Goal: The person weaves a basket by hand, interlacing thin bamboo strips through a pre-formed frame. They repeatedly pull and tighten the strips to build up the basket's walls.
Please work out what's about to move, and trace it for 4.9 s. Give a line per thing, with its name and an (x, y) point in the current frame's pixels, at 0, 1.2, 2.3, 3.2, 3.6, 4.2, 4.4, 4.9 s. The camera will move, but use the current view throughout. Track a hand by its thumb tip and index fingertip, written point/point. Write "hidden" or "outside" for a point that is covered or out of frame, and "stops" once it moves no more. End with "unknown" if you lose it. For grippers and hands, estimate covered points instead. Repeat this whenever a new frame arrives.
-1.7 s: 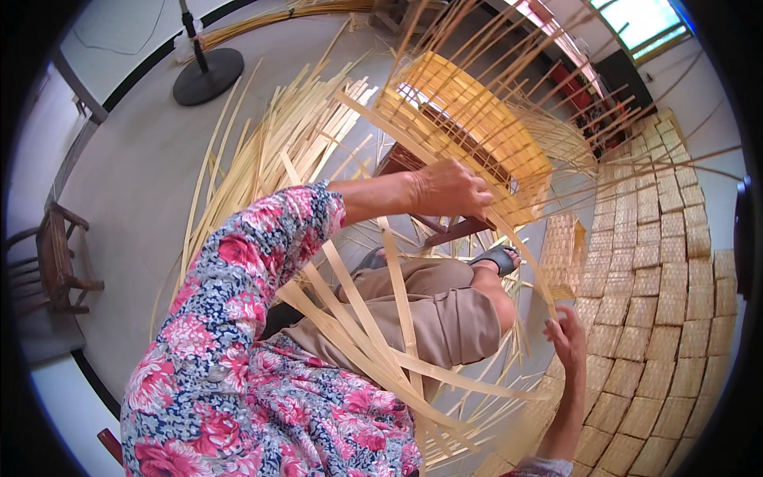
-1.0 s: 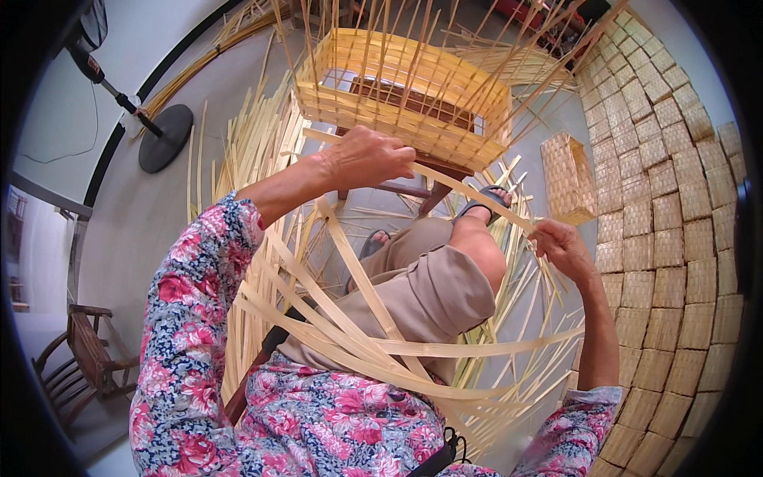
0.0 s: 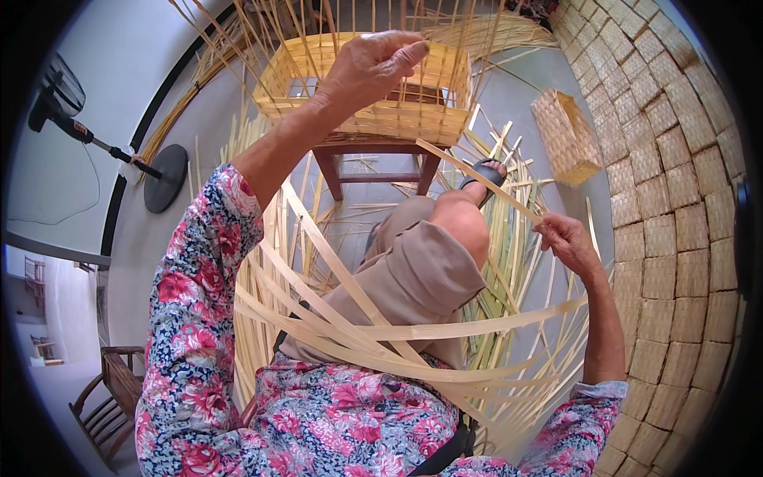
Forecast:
unfinished bamboo basket with upright ribs: (370, 93) (399, 91) (344, 68) (356, 84) (366, 87) (376, 93) (367, 93) (368, 86)
long flat bamboo weaving strip: (513, 202) (539, 202) (453, 95) (437, 110) (426, 107) (420, 117) (412, 122) (404, 131)
left hand: (426, 54)/(417, 47) (492, 91)/(505, 61) (383, 114)/(405, 99) (315, 75)/(317, 60) (324, 80)/(326, 76) (314, 94)/(311, 82) (346, 143)/(348, 135) (390, 129)/(387, 123)
right hand: (541, 225)/(537, 232) (558, 233)/(551, 235) (489, 120)/(487, 116) (479, 132)/(465, 117) (475, 129)/(457, 113) (458, 132)/(450, 124) (438, 132)/(434, 131) (406, 134)/(409, 131)

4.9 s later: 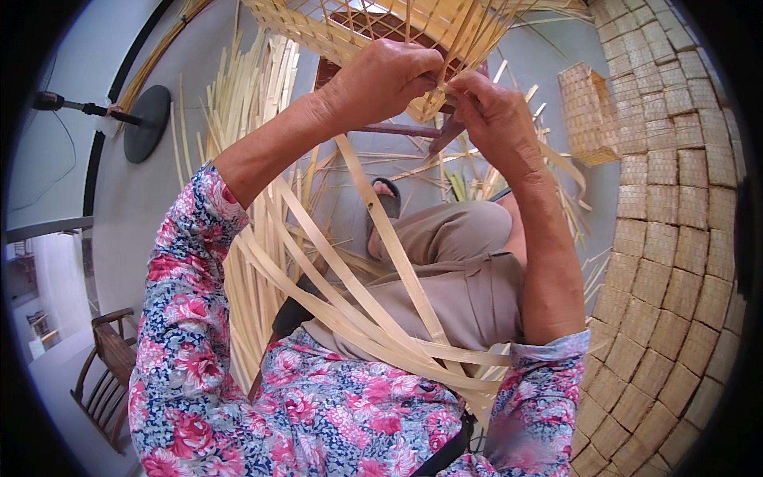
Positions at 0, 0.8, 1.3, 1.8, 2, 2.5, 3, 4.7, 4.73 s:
unfinished bamboo basket with upright ribs: (399, 26) (418, 109) (405, 12) outside outside outside outside (381, 33) (381, 31)
long flat bamboo weaving strip: (451, 88) (430, 103) (446, 57) (507, 85) (500, 132) (502, 146) (529, 120) (445, 54) (447, 63)
left hand: (434, 84)/(431, 76) (420, 103)/(416, 95) (395, 67)/(392, 63) (408, 60)/(402, 54) (405, 59)/(399, 52) (397, 56)/(394, 52) (398, 59)/(393, 52) (320, 52)/(316, 52) (321, 53)/(317, 54)
right hand: (452, 93)/(454, 89) (424, 100)/(454, 102) (458, 52)/(458, 48) (499, 44)/(483, 38) (448, 4)/outside (477, 16)/outside (539, 19)/outside (482, 66)/(482, 66) (479, 71)/(480, 71)

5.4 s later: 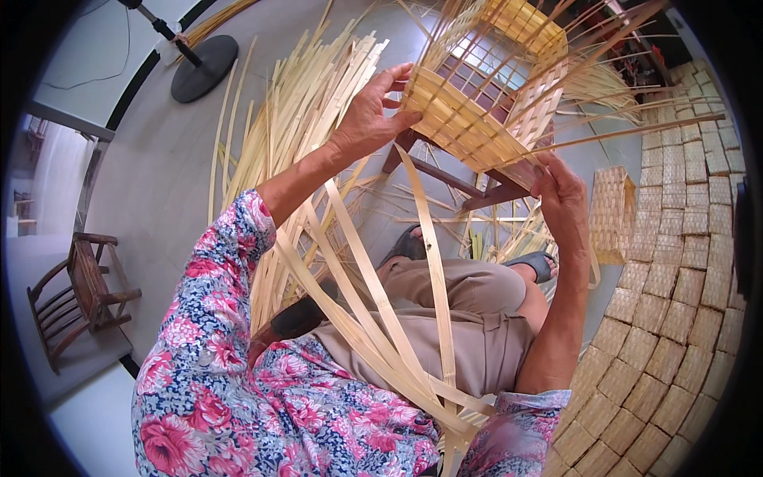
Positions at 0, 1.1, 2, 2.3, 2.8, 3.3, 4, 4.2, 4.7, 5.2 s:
unfinished bamboo basket with upright ribs: (486, 83) (506, 98) (513, 123) (489, 160) (494, 158) (536, 95) (549, 94) (548, 101) (546, 106) (541, 101)
long flat bamboo weaving strip: (525, 153) (526, 170) (504, 162) (503, 165) (509, 161) (555, 152) (548, 233) (557, 233) (557, 251) (553, 167)
left hand: (425, 115)/(411, 66) (440, 93)/(423, 55) (491, 153)/(499, 151) (486, 155)/(491, 148) (490, 154)/(500, 143) (485, 124)/(482, 120) (491, 127)/(486, 122) (494, 128)/(488, 123) (492, 127)/(487, 122) (493, 119)/(490, 117)
right hand: (538, 169)/(533, 158) (532, 175)/(530, 174) (509, 160)/(526, 168) (508, 155)/(525, 163) (509, 150)/(525, 156) (523, 156)/(513, 150) (540, 142)/(534, 117) (569, 143)/(559, 136) (601, 175)/(592, 162) (575, 199)/(568, 184)

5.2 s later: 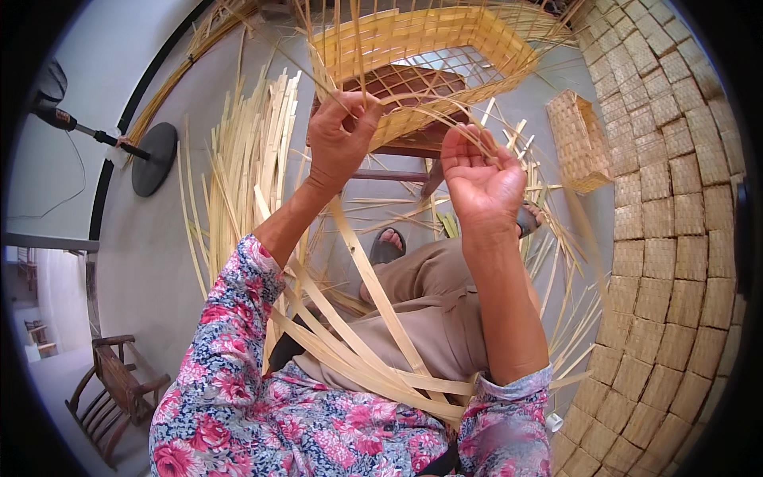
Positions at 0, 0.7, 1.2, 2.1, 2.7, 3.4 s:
unfinished bamboo basket with upright ribs: (417, 66) (402, 78) (410, 70) (413, 79) (399, 67) (395, 57)
long flat bamboo weaving strip: (459, 123) (455, 114) (478, 121) (499, 131) stops
left hand: (378, 107)/(375, 107) (282, 104)/(278, 82) (400, 138)/(420, 120) (378, 90)/(368, 84) (407, 107)/(410, 95) (393, 90)/(398, 88)
right hand: (500, 142)/(487, 131) (480, 116)/(466, 122) (486, 131)/(495, 116) (467, 109)/(463, 104) (463, 133)/(468, 104) (429, 127)/(422, 90)

